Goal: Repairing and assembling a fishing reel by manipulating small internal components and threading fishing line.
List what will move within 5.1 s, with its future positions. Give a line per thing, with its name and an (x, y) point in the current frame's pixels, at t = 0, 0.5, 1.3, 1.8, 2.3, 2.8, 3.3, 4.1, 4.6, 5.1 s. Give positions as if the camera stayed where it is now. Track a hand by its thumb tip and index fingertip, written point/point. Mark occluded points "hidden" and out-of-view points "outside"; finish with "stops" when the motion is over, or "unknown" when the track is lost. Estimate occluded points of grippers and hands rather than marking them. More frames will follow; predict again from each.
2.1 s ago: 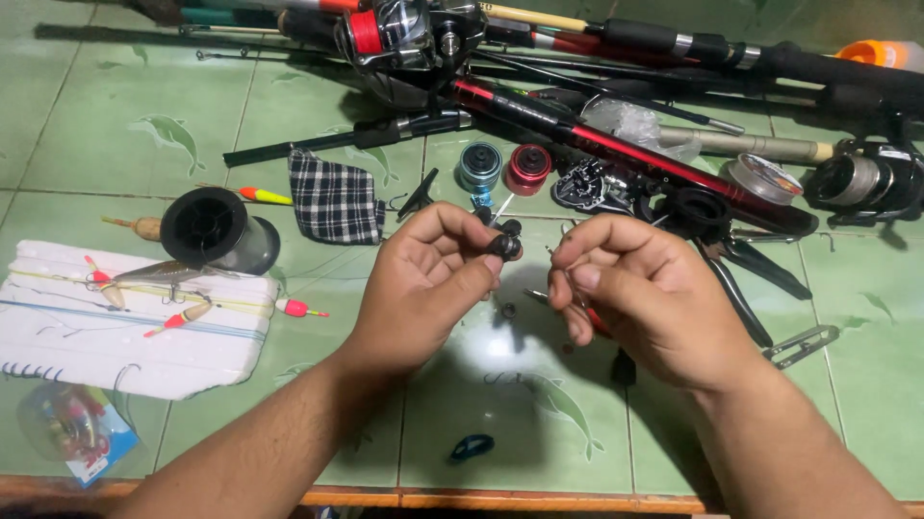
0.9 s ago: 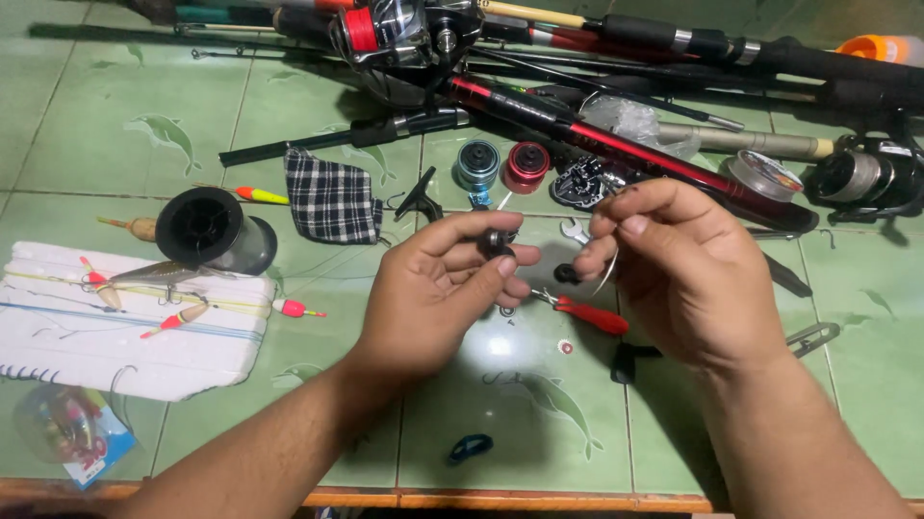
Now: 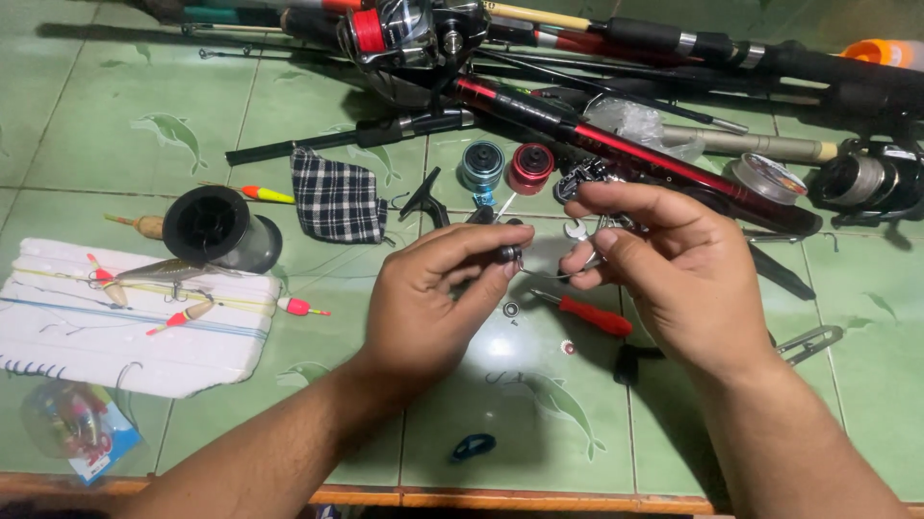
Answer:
curved silver bail wire: (583, 265) (566, 282) (567, 253) (587, 221) (577, 191) (567, 247) (559, 205) (566, 206) (577, 241) (577, 247)
black bail arm with line roller: (508, 255) (518, 278) (507, 279) (511, 267) (533, 278) (523, 269) (498, 264) (513, 270) (542, 299) (529, 284)
left hand: (510, 277)/(530, 237) (534, 311)/(539, 265) (534, 305)/(533, 272) (525, 295)/(536, 243) (525, 308)/(541, 269) (507, 274)/(540, 240) (488, 255)/(521, 240) (500, 269)/(532, 245) (518, 308)/(548, 257) (513, 296)/(536, 252)
right hand: (606, 238)/(588, 192) (589, 246)/(568, 204) (554, 274)/(547, 221) (552, 281)/(563, 268) (579, 278)/(573, 230) (578, 254)/(572, 230) (595, 237)/(589, 202) (613, 227)/(586, 222) (615, 222)/(592, 217) (618, 235)/(606, 227)

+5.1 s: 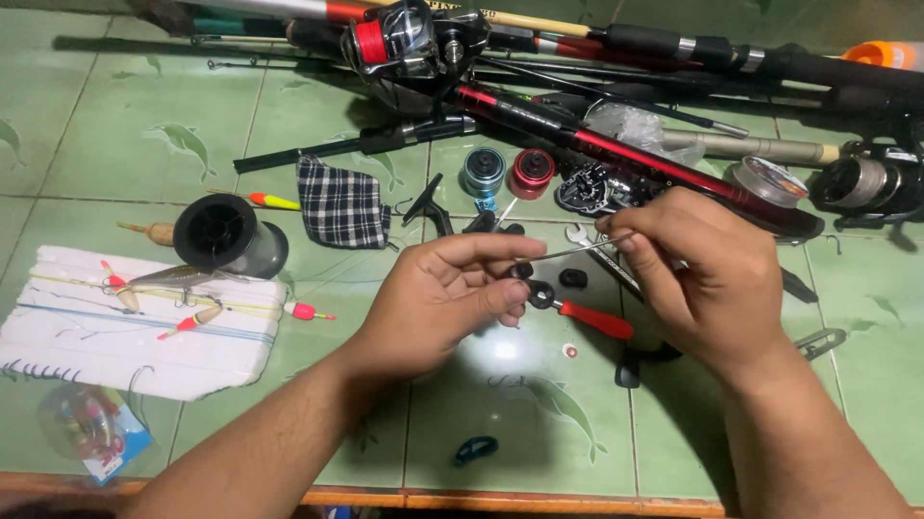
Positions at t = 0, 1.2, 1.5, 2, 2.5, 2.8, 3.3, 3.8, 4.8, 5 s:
curved silver bail wire: (580, 248) (549, 266) (533, 268) (538, 273) (542, 270) (547, 266) (562, 263) (565, 265) (575, 236) (575, 226)
black bail arm with line roller: (533, 285) (487, 251) (501, 253) (497, 255) (501, 259) (506, 263) (505, 276) (532, 299) (522, 276) (518, 278)
left hand: (517, 297)/(540, 253) (504, 277)/(495, 246) (500, 277)/(510, 236) (503, 285)/(511, 242) (507, 289)/(513, 248) (498, 265)/(532, 244) (493, 260)/(517, 250) (545, 336)/(559, 300) (516, 297)/(546, 267) (505, 279)/(542, 264)
right hand: (622, 236)/(609, 228) (552, 294)/(546, 289) (557, 292)/(541, 279) (541, 304)/(560, 322) (557, 297)/(558, 312) (558, 300)/(559, 328) (579, 281)/(588, 310) (589, 275)/(576, 285) (625, 245)/(596, 257) (618, 252)/(602, 255)

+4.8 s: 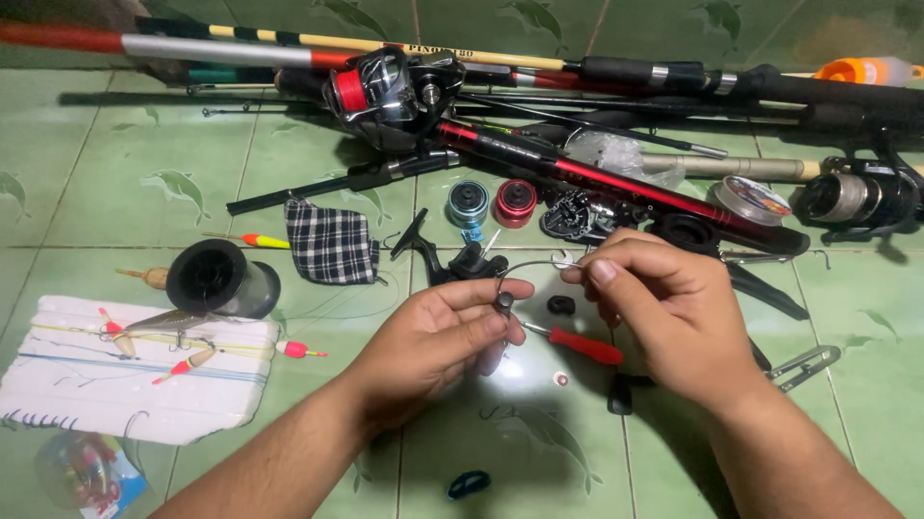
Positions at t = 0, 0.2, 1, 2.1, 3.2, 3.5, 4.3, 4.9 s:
curved silver bail wire: (552, 262) (551, 253) (525, 320) (529, 314) (530, 294) (538, 307) (538, 299) (549, 275)
black bail arm with line roller: (502, 304) (499, 306) (502, 316) (500, 317) (487, 293) (493, 306) (516, 325) (531, 353)
left hand: (497, 325)/(527, 293) (485, 308)/(524, 290) (506, 337)/(514, 301) (509, 343)/(511, 311) (489, 313)/(495, 282) (493, 314)/(492, 306) (504, 336)/(521, 303) (538, 374)/(546, 334)
right hand: (599, 270)/(573, 282) (594, 277)/(579, 280) (532, 332)/(523, 319) (545, 331)/(529, 317) (549, 318)/(534, 284) (560, 335)/(527, 315) (556, 306)/(544, 289) (553, 290)/(541, 280)

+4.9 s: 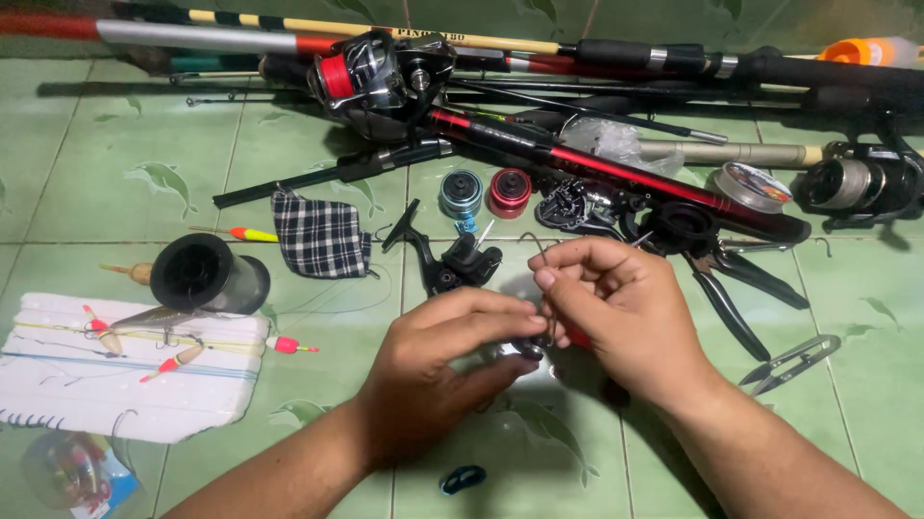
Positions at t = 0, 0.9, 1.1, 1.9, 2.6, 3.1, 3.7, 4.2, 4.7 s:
curved silver bail wire: (544, 267) (553, 304) (532, 292) (627, 303) (613, 234) (614, 243) (602, 326) (605, 315) (607, 315)
black bail arm with line roller: (525, 347) (510, 323) (498, 313) (513, 350) hidden hidden (493, 307) (504, 296) (503, 306)
small black plastic bail mount: hidden hidden (558, 298) (558, 298) (549, 308) (543, 315) (537, 300) (538, 287) (554, 310)
left hand: (533, 369)/(541, 328) (506, 355)/(518, 315) (494, 343)/(496, 303) (524, 366)/(534, 333) (537, 320)/(536, 310) (539, 331)/(527, 317) (530, 318)/(521, 324) (537, 305)/(553, 273) (541, 311)/(560, 299)
right hand: (549, 282)/(537, 272) (555, 273)/(545, 237) (533, 309)/(522, 278) (635, 229)/(627, 219) (619, 229)/(613, 210) (622, 235)/(615, 213) (616, 246)/(612, 227) (627, 233)/(625, 218) (628, 233)/(626, 218)

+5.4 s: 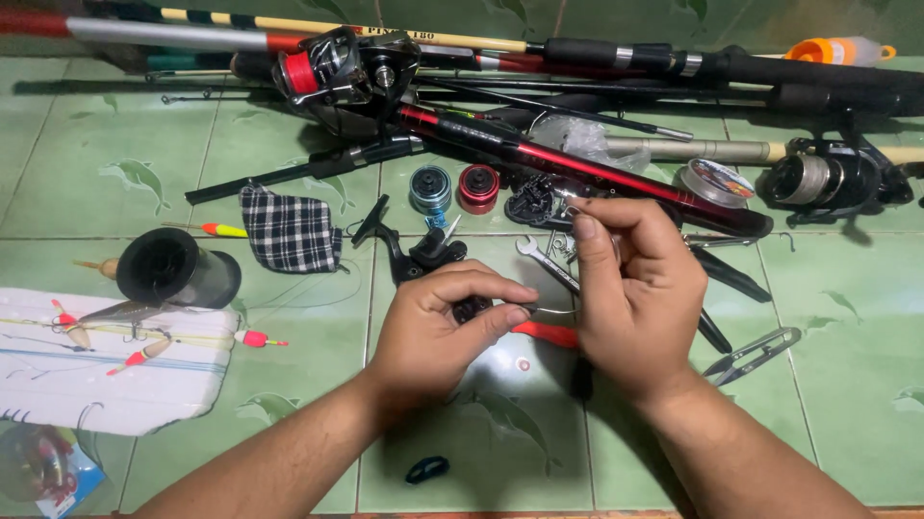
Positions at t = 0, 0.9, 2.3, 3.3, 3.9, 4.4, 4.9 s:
curved silver bail wire: (569, 310) (528, 224) (516, 281) (565, 307) (555, 308) (536, 370) (532, 339)
black bail arm with line roller: (466, 308) (478, 324) hidden hidden hidden (490, 334) (469, 306)
small black plastic bail mount: (521, 304) (526, 309) hidden (537, 332) (536, 336) (533, 356) (520, 310)
left hand: (516, 322)/(530, 306) (522, 325)/(536, 304) (516, 322)/(537, 309) (527, 334)/(547, 333) (528, 335)/(542, 341) (535, 335)/(529, 358) (507, 312)/(528, 302)
right hand: (584, 227)/(577, 215) (547, 229)/(543, 211) (525, 277)/(515, 258) (573, 299)/(573, 284) (568, 302)/(560, 286) (522, 366)/(529, 334) (538, 312)/(556, 312)

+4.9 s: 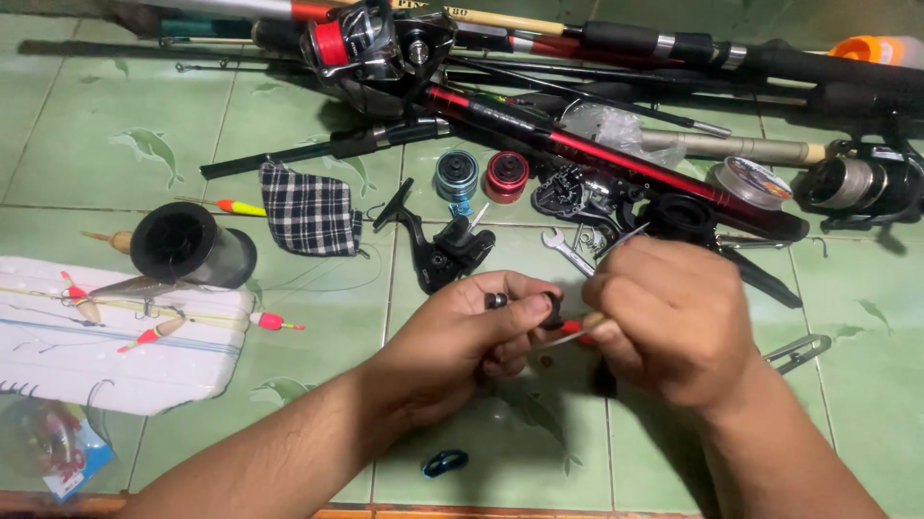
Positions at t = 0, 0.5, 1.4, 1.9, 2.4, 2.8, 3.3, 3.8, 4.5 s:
curved silver bail wire: (563, 339) (523, 276) (525, 243) (518, 294) (517, 282) (529, 312) (519, 297) (524, 287) (555, 260)
black bail arm with line roller: (495, 301) (482, 297) (481, 308) (484, 300) (487, 301) (490, 299) hidden hidden (519, 303)
small black plastic bail mount: (550, 308) (544, 304) (539, 302) (537, 297) (539, 295) (534, 292) (552, 310) (548, 305) (542, 315)
left hand: (536, 309)/(555, 299) (528, 302)/(542, 292) (536, 323)/(531, 304) (524, 303)/(531, 288) (526, 303)/(536, 286) (527, 298)/(541, 282) (531, 311)/(551, 288) (541, 313)/(558, 292) (524, 328)/(555, 278)
right hand: (577, 313)/(592, 313) (559, 292)/(579, 317) (568, 279)/(585, 320) (553, 292)/(563, 317) (557, 295)/(568, 323) (563, 308)/(575, 286) (572, 303)/(561, 303) (575, 304)/(563, 288) (604, 279)/(599, 273)

